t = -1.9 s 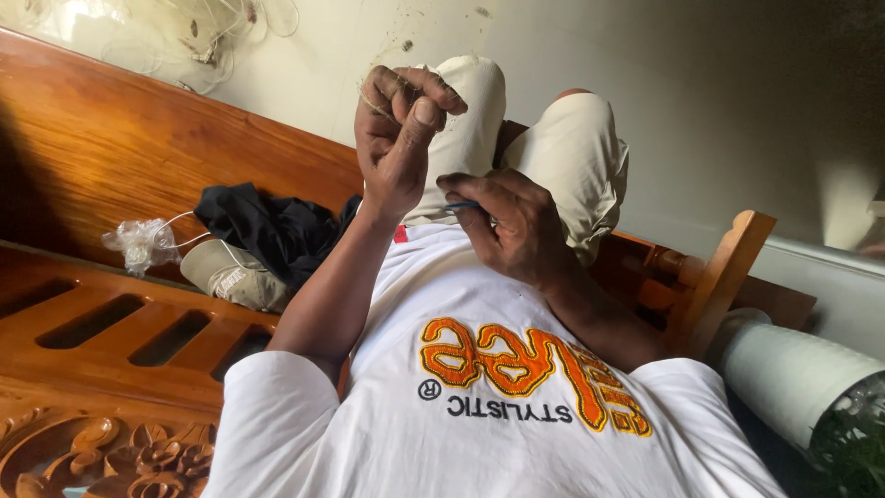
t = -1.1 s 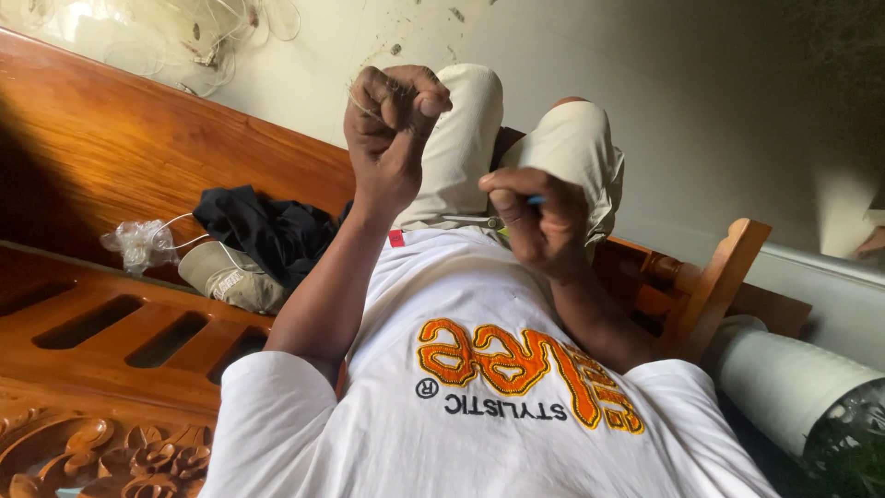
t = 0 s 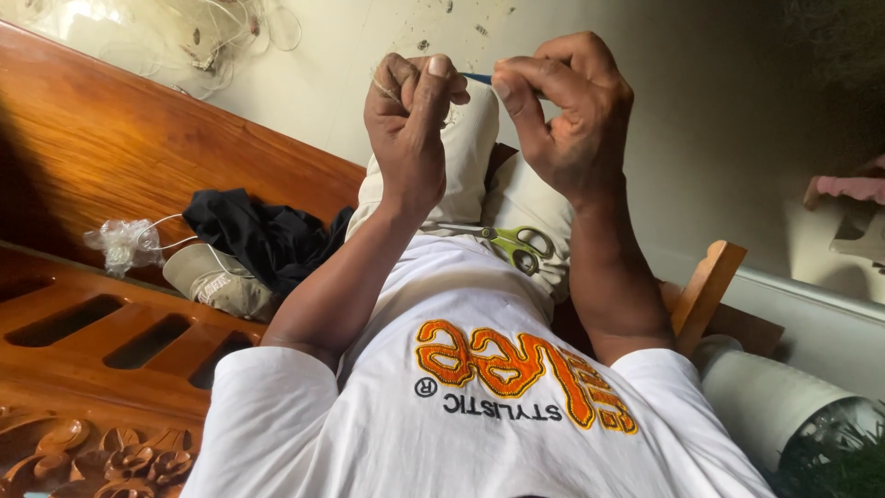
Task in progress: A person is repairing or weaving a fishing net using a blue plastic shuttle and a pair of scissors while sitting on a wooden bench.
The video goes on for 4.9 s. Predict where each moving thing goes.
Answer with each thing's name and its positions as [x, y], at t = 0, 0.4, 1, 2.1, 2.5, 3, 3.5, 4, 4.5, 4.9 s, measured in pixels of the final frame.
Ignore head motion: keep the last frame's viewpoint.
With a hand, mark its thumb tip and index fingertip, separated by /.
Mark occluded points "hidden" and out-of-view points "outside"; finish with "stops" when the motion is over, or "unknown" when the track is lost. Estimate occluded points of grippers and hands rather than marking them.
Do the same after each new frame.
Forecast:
blue plastic netting shuttle: [495, 82] [497, 78] [816, 132] [566, 68] [505, 53] [504, 60] [495, 95] [577, 247] [544, 221] [499, 141]
translucent fishing net with weighted line: [412, 76] [424, 72] [427, 79] [418, 77] [415, 77] [419, 75] [442, 69] [431, 80] [447, 82] [460, 98]
left hand: [436, 66]/[417, 108] [455, 63]/[435, 96] [456, 78]/[434, 108] [444, 73]/[434, 93] [438, 64]/[437, 94] [440, 65]/[437, 101] [473, 75]/[456, 106] [464, 91]/[438, 118] [500, 91]/[448, 122] [500, 149]/[473, 146]
right hand: [501, 74]/[499, 68] [508, 83]/[512, 55] [793, 161]/[796, 107] [541, 248]/[540, 212] [525, 42]/[519, 41] [525, 47]/[521, 53] [477, 101]/[492, 83] [569, 259]/[541, 242] [552, 231]/[520, 225] [515, 166]/[536, 118]

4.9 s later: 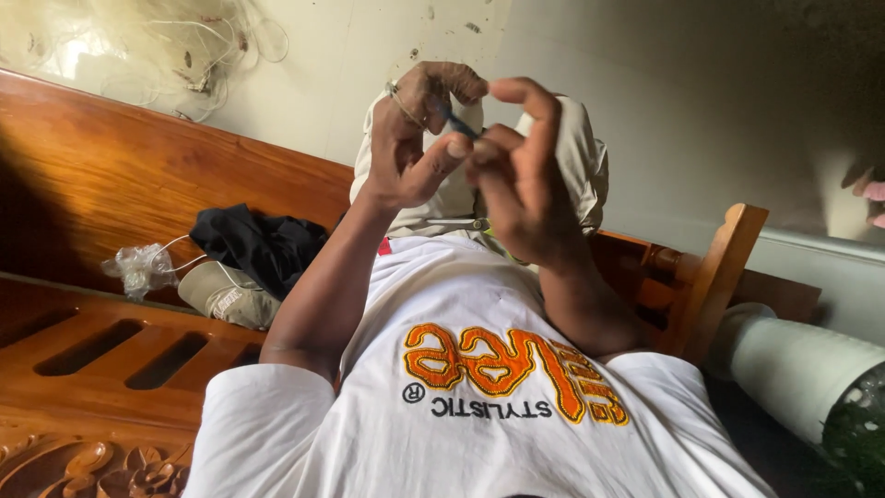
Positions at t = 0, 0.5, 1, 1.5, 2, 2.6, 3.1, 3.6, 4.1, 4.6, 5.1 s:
blue plastic netting shuttle: [460, 126] [412, 100] [427, 96] [483, 117] [504, 136] [505, 138] [497, 135] [467, 101] [522, 114] [628, 155] [718, 190]
green-handled scissors: [477, 225] [477, 225] [499, 234] [611, 144] [587, 139] [587, 142] [584, 143] [501, 245] [515, 251] stops
translucent fishing net with weighted line: [412, 86] [401, 56] [415, 38] [454, 53] [466, 78] [472, 83] [464, 81] [460, 47] [509, 91] [583, 90] [669, 94]
left hand: [457, 134]/[437, 134] [381, 51]/[408, 70] [394, 44]/[425, 59] [454, 67]/[495, 70] [486, 96]/[524, 90] [492, 100]/[523, 93] [478, 94]/[514, 91] [437, 50]/[482, 57] [516, 101]/[547, 101] [563, 112]/[603, 99] [558, 69]/[566, 60]
right hand: [481, 150]/[497, 97] [521, 179]/[524, 169] [519, 252]/[507, 216] [586, 161]/[625, 123] [588, 151]/[602, 108] [595, 158]/[610, 113] [575, 161]/[602, 120] [518, 261]/[510, 252] [531, 139]/[545, 112] [637, 135]/[603, 140] [732, 160]/[745, 164]

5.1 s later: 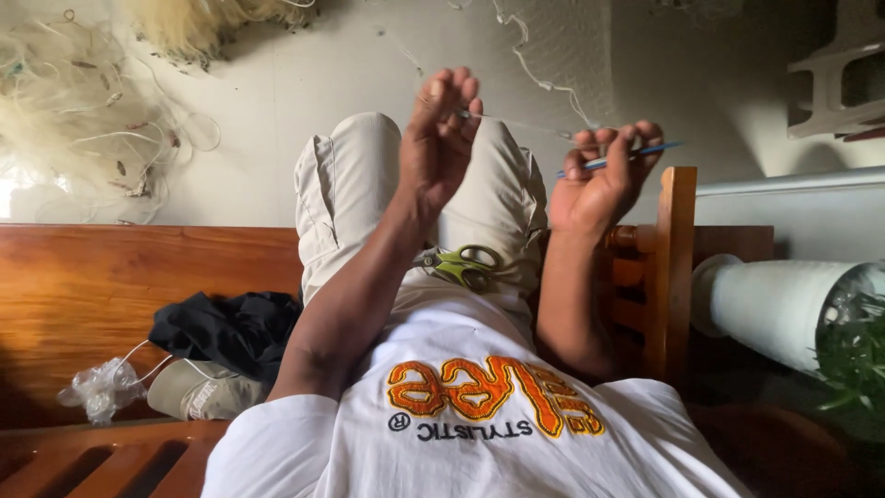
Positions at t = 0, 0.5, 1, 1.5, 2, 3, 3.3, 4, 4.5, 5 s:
blue plastic netting shuttle: [619, 158] [624, 156] [595, 155] [504, 142] [547, 153] [627, 162] [634, 165] [621, 150] [491, 124] [564, 146]
translucent fishing net with weighted line: [546, 86] [549, 113] [536, 119] [467, 122] [495, 115] [555, 111] [562, 114] [545, 110] [457, 133] [504, 118]
left hand: [444, 89]/[449, 79] [421, 135]/[429, 126] [439, 151]/[450, 141] [448, 146]/[460, 141] [444, 117]/[462, 110] [429, 116]/[417, 116] [442, 136]/[433, 121] [439, 163]/[450, 156] [460, 168]/[474, 155] [476, 145]/[490, 133]
right hand: [621, 128]/[633, 129] [637, 129]/[641, 126] [602, 122]/[606, 120] [526, 124]/[469, 129] [530, 140]/[519, 144] [649, 136]/[634, 136] [662, 141]/[647, 140] [641, 122]/[627, 122] [486, 113]/[449, 142] [542, 124]/[535, 127]

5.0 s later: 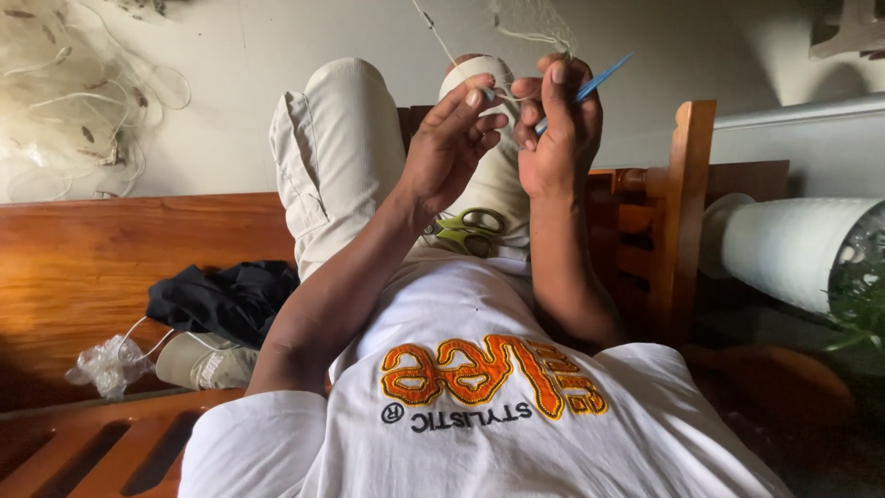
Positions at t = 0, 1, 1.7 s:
blue plastic netting shuttle: [581, 94] [878, 224] [627, 90]
translucent fishing net with weighted line: [509, 62] [673, 56] outside
left hand: [476, 96]/[491, 80] outside outside
right hand: [555, 68]/[545, 71] outside [612, 60]/[604, 64]

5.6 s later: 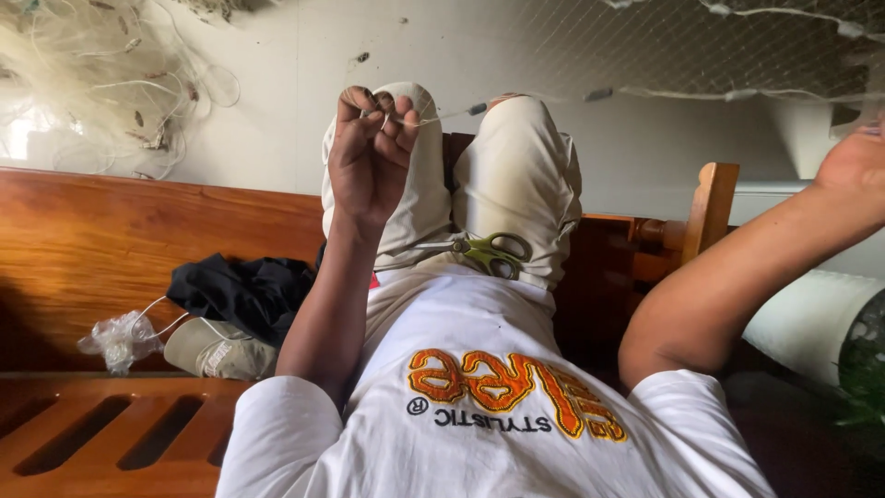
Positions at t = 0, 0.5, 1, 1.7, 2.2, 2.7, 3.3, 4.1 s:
blue plastic netting shuttle: hidden hidden [789, 134] [734, 153] [697, 151] [587, 142] [567, 148] [506, 243]
translucent fishing net with weighted line: [636, 62] [610, 67] [606, 78] [596, 87] [588, 93] [519, 101] [490, 134] [404, 135]
left hand: [378, 116]/[369, 112] [354, 131]/[342, 121] [348, 139]/[334, 130] [369, 132]/[337, 80] [361, 122]/[335, 80] [473, 98]/[512, 102] [437, 134]/[446, 137] [382, 151]/[386, 146]

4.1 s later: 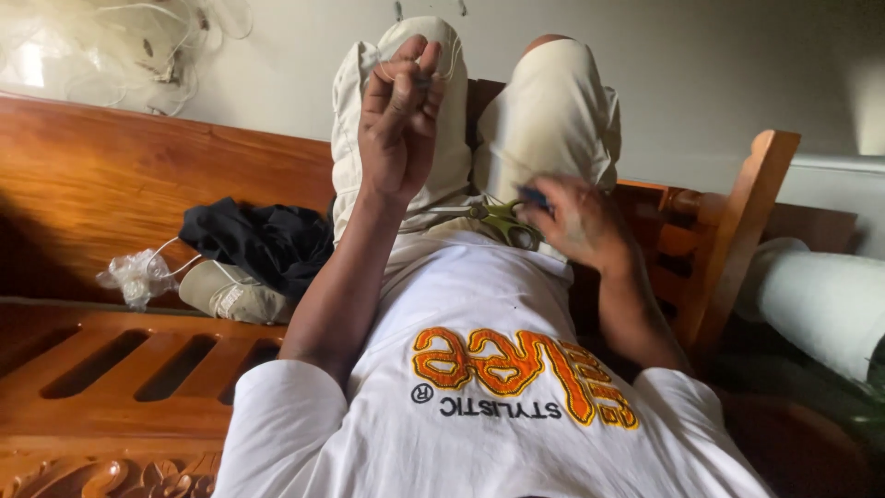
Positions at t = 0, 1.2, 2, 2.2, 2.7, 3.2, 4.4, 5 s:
blue plastic netting shuttle: [534, 198] [533, 195] [551, 192] [551, 198] [566, 190] [561, 190] [562, 188] hidden
green-handled scissors: [498, 217] [489, 183] [497, 181] [496, 182] [527, 169] [527, 161] stops
translucent fishing net with weighted line: [431, 62] [395, 75] [402, 72] [406, 70] [415, 72] [432, 70] [429, 82] [433, 84]
left hand: [405, 81]/[411, 74] [386, 102]/[387, 87] [401, 108]/[400, 94] [404, 109]/[404, 95] [408, 103]/[411, 87] [429, 107]/[430, 89] stops
right hand: [520, 212]/[525, 199] [518, 230]/[480, 187] [516, 222]/[483, 188] [515, 225]/[484, 186] [550, 210]/[532, 140] [560, 200]/[534, 132] [553, 201]/[527, 136] [557, 190]/[529, 134]

